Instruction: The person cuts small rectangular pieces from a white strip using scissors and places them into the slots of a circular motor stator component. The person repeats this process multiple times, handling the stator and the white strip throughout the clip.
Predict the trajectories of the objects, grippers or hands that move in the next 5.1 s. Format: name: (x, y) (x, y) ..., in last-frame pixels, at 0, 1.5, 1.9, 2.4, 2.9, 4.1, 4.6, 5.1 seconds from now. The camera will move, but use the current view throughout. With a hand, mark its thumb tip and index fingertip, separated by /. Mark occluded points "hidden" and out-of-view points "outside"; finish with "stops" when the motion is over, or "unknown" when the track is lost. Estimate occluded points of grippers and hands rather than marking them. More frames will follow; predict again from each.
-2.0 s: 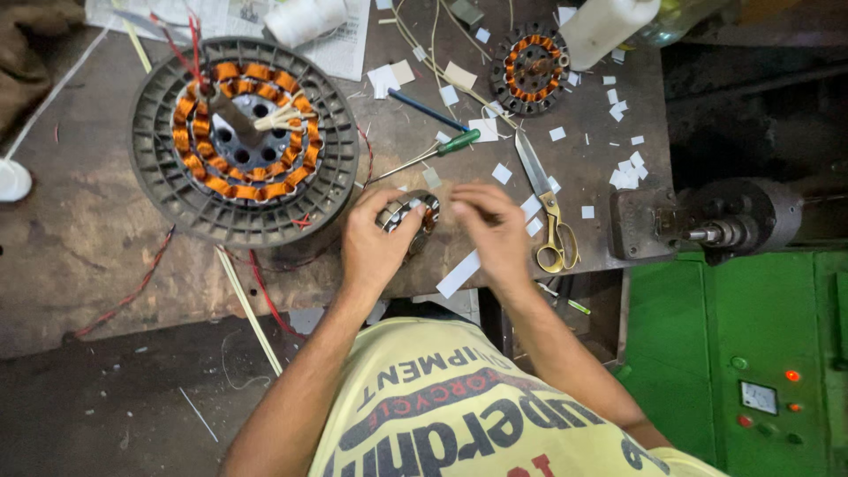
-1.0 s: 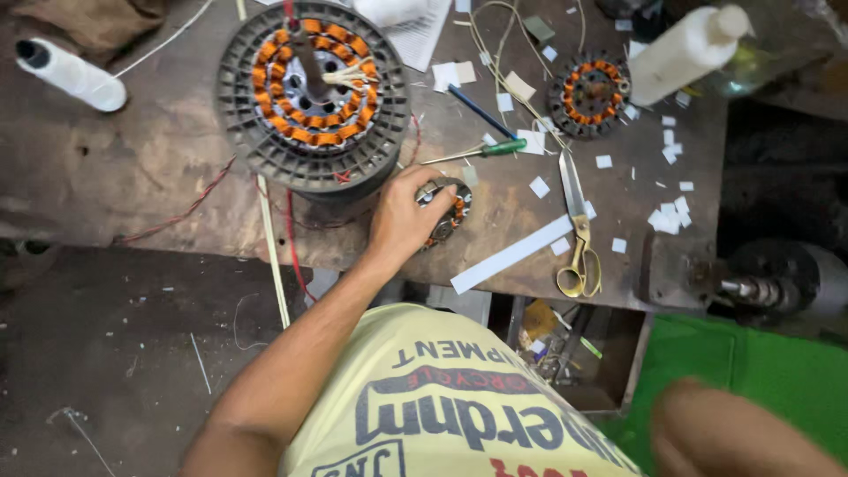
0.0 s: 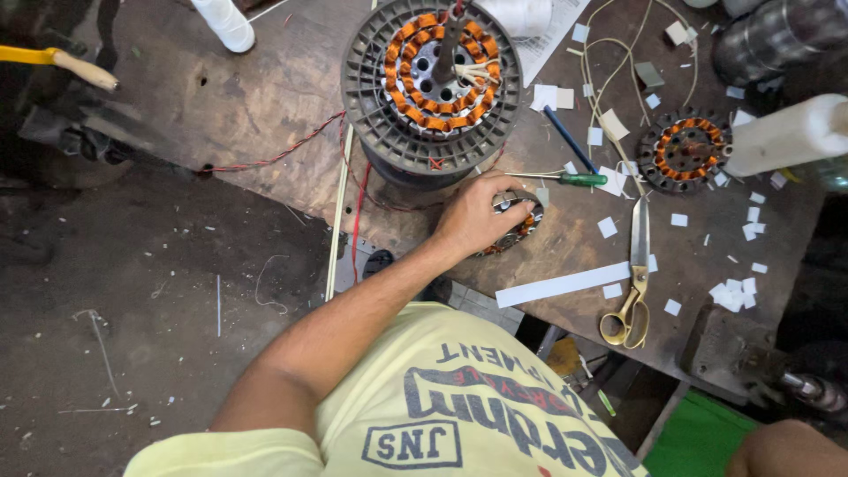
small white insulation piece: hidden (656, 238) (655, 234) (641, 228) hidden (639, 232) (637, 228) hidden
left hand: (525, 206)/(518, 190) (632, 251)/(633, 223) (632, 246)/(637, 217) (620, 243)/(624, 214) (618, 245)/(628, 224) (622, 248)/(622, 219) (619, 241)/(621, 213) (614, 240)/(613, 212)
right hand: (653, 299)/(671, 249) (747, 400)/(771, 345) (689, 402)/(750, 362) (657, 374)/(724, 358) (670, 398)/(729, 362) (759, 397)/(766, 329) (736, 402)/(756, 341) (679, 395)/(722, 355)

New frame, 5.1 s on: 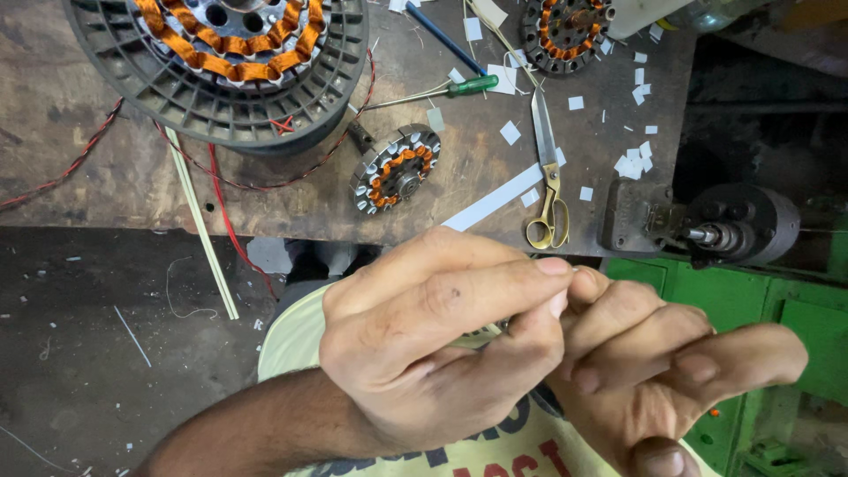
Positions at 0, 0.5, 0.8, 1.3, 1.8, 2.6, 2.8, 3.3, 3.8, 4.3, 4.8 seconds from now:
small copper-wound stator: (398, 170) (398, 170) (398, 170) (398, 170) (423, 153) (398, 134) (397, 133) (388, 122) (379, 142) (394, 172) (516, 319)
small white insulation piece: hidden hidden hidden (453, 240) (446, 160) hidden hidden hidden hidden hidden hidden
left hand: (556, 283)/(553, 263) (555, 295)/(557, 277) (554, 295)/(577, 271) (454, 241)/(454, 188) (430, 158)/(417, 123) (418, 143)/(406, 131) (420, 141)/(411, 137) (419, 139)/(404, 126) (397, 155)/(386, 137) (383, 172)/(356, 118) (448, 284)/(460, 257)
right hand: (664, 452)/(699, 376) (695, 446)/(697, 344) (720, 434)/(701, 315) (473, 241)/(473, 230) (449, 177)/(453, 163) (471, 166)/(472, 152) (475, 166)/(475, 153) (466, 158)/(465, 146) (473, 168)/(475, 154) (377, 235)/(421, 127) (457, 389)/(591, 284)

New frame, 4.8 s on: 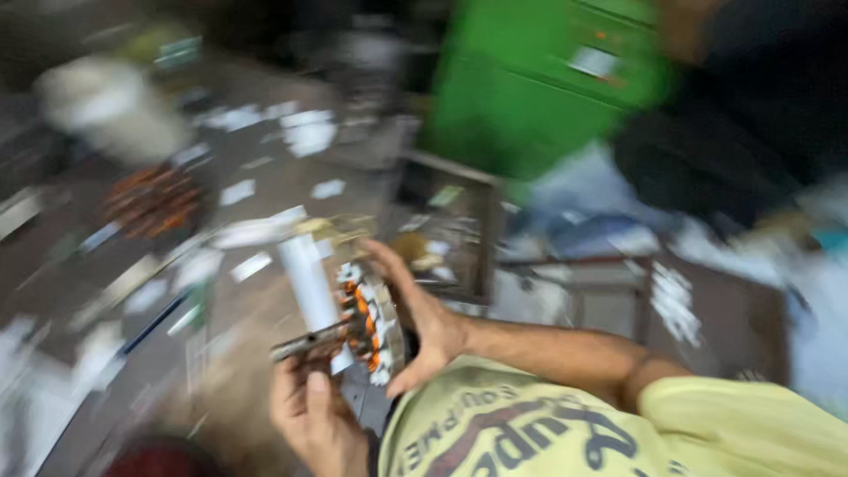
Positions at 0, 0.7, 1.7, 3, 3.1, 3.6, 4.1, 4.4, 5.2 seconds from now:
small copper-wound stator: (368, 325) (610, 397) hidden hidden hidden hidden hidden hidden hidden
small copper-wound stator: (152, 201) (152, 201) (152, 201) (152, 201) (152, 201) (382, 146) (442, 314) (441, 300) (406, 300)
left hand: (325, 358)/(316, 332) (624, 392)/(620, 382) (575, 434)/(571, 420) (494, 378)/(489, 379) (502, 372)/(501, 372) (466, 381)/(462, 380) (483, 328)/(438, 317) (457, 290)/(425, 283) (505, 308)/(494, 297)
right hand: (398, 395)/(378, 242) (677, 468)/outside (732, 420)/(772, 400) (429, 186)/(422, 178) (420, 175)/(414, 167) (363, 124)/(366, 123) (394, 295)/(416, 308) (428, 249)/(412, 243) (512, 295)/(503, 286)

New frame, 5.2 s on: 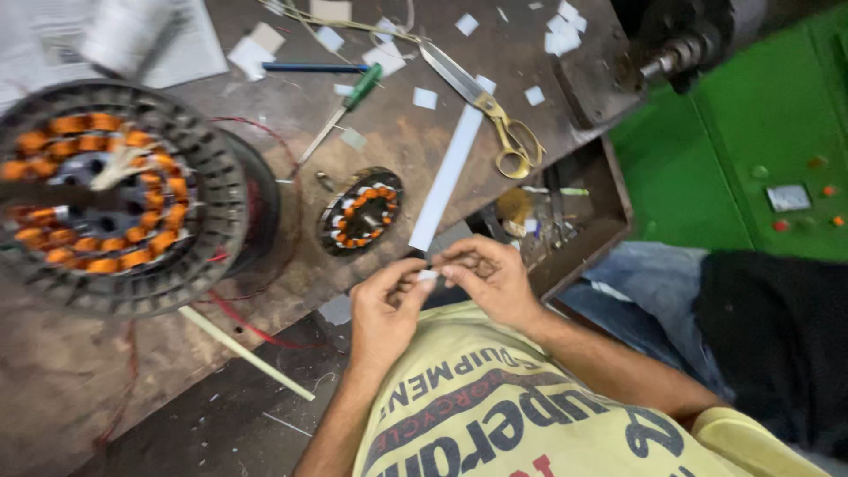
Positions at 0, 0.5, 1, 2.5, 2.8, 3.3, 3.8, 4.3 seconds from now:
gold-handled scissors: (488, 105) (488, 105) (488, 105) (460, 106) (482, 104) (482, 250) (487, 250) (493, 248)
long white strip: (450, 164) (450, 164) (450, 164) (450, 164) (419, 153) (425, 164) stops
workbench drawer: (550, 219) (560, 212) (569, 201) hidden hidden hidden hidden hidden
small white insulation piece: (427, 276) (421, 270) (410, 276) hidden hidden (396, 267) stops
left hand: (425, 280)/(422, 262) (420, 268)/(414, 259) (410, 280)/(401, 275) (415, 293)/(393, 236) (419, 283)/(386, 252) (393, 271)/(382, 262) stops
right hand: (446, 273)/(443, 258) (622, 245)/(588, 247) (614, 237)/(586, 224) (496, 159)/(485, 123) (507, 146)/(519, 142) (516, 261)/(533, 276) (521, 267)/(539, 276) (531, 262)/(544, 275)

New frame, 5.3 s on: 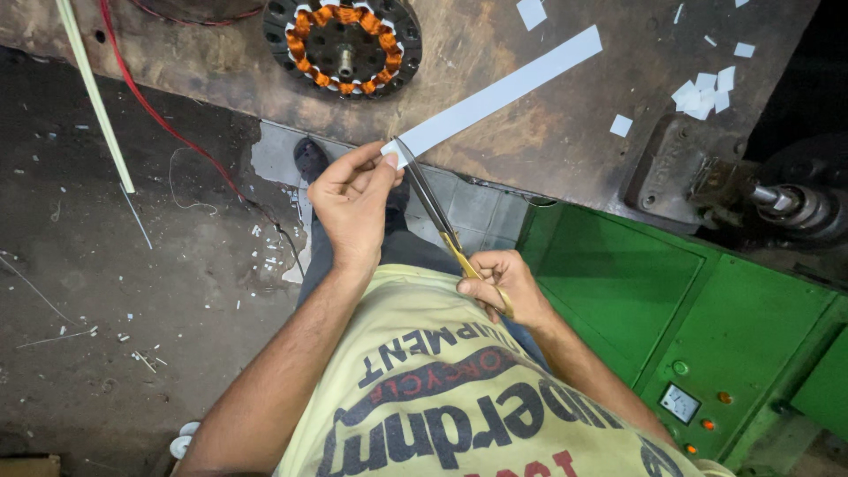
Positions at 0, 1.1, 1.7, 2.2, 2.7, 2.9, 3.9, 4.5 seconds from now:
small copper-wound stator: (343, 40) (343, 40) (347, 31) (366, 34) (360, 41) (362, 39) (370, 42) (258, 41)
gold-handled scissors: (450, 238) (560, 82) (549, 36) stops
long white strip: (493, 97) (510, 92) stops
small white insulation piece: hidden (508, 136) (421, 71) (340, 22) outside outside hidden outside
left hand: (389, 159)/(384, 145) (495, 141)/(500, 123) (319, 7)/outside (328, 7)/outside outside outside outside outside
right hand: (460, 283)/(473, 294) (559, 191)/(575, 164) (420, 98)/(426, 75) (342, 50)/outside (372, 25)/outside (367, 13)/outside outside outside

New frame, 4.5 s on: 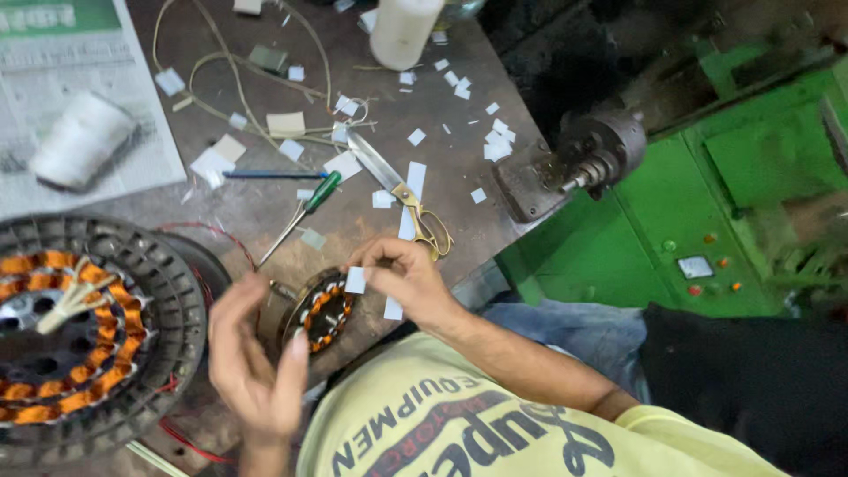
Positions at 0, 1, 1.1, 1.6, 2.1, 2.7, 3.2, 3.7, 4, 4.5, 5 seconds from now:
small copper-wound stator: (322, 311) (322, 311) (322, 311) (322, 311) (322, 311) (322, 311) (322, 311) (322, 311) (322, 311) (322, 311) (291, 342)
gold-handled scissors: (404, 195) (408, 197) (404, 199) (466, 228) (473, 314) (473, 337) (474, 335) (463, 212) (454, 216) stops
small white insulation piece: (355, 280) (410, 324) (415, 327) (430, 330) (473, 344) (476, 352) (475, 343) (470, 364) (467, 376) (397, 341) (325, 319)
left hand: (296, 334)/(262, 286) (418, 330)/(400, 313) (421, 330)/(411, 315) (431, 335)/(418, 320) (469, 344)/(462, 333) (475, 351)/(471, 346) (474, 346)/(466, 339) (480, 375)/(477, 364) (466, 395)/(460, 375) (328, 353)/(283, 302) (306, 342)/(271, 318)
right hand: (354, 277)/(353, 277) (460, 269)/(457, 240) (461, 265)/(454, 237) (545, 285)/(518, 302) (559, 399)/(556, 344) (553, 397)/(549, 355) (542, 383)/(549, 355) (499, 281)/(500, 257) (474, 366)/(454, 355) (412, 355)/(408, 345) (338, 326)/(336, 321)

